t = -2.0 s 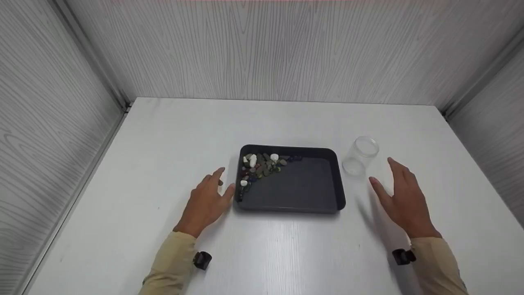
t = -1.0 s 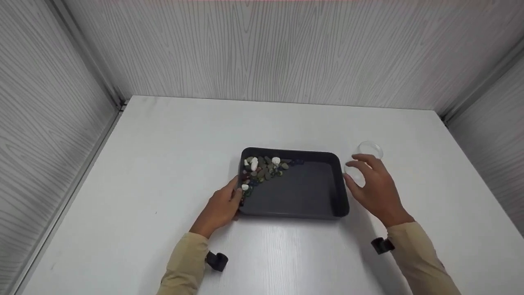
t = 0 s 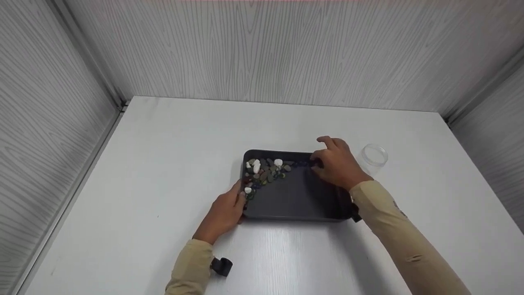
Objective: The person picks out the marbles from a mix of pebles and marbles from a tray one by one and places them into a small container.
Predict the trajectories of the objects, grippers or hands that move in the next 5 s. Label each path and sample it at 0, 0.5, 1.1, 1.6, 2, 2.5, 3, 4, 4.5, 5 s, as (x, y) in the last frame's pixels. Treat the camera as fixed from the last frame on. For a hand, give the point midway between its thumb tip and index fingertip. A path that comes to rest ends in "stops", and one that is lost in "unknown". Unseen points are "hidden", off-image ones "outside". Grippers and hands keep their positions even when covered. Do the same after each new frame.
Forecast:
blue glass marble: hidden hidden hidden (315, 152) (352, 136) (383, 141) (359, 166) stops
right hand: (308, 159) (304, 158) (304, 162) (312, 149) (350, 135) (379, 138) (375, 137) (303, 154) (300, 159) (299, 160)

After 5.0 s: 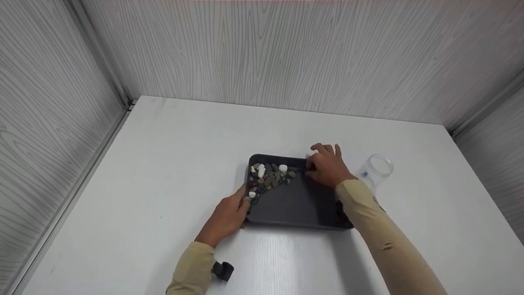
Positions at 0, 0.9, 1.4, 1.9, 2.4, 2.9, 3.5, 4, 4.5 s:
clear greenish glass marble: hidden (314, 159) (366, 148) (364, 168) (363, 188) stops
right hand: (304, 167) (312, 157) (363, 146) (387, 151) (379, 147) (338, 147) (304, 163) (302, 166) (303, 168)

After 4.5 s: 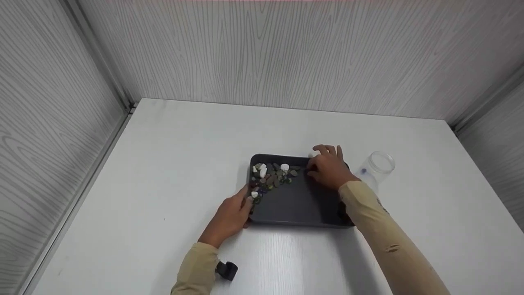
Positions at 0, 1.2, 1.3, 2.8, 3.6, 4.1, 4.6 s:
blue glass marble: hidden (393, 149) (394, 150) (364, 173) stops
right hand: (304, 167) (389, 146) (389, 147) (303, 159) (286, 175) stops

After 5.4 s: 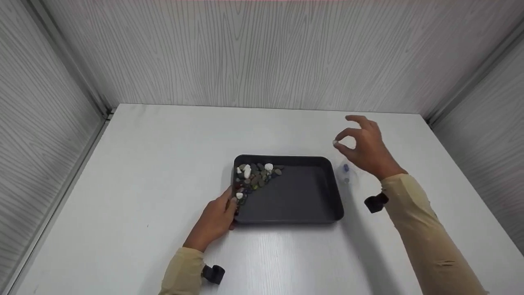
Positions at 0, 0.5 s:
clear glass marble: (335, 143) (367, 144)
right hand: (333, 141) (365, 141)

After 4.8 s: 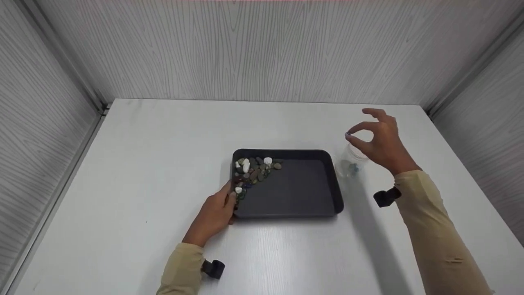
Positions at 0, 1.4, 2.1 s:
blue glass marble: (347, 134) (338, 166) (338, 166)
right hand: (345, 134) (330, 136) (278, 153)

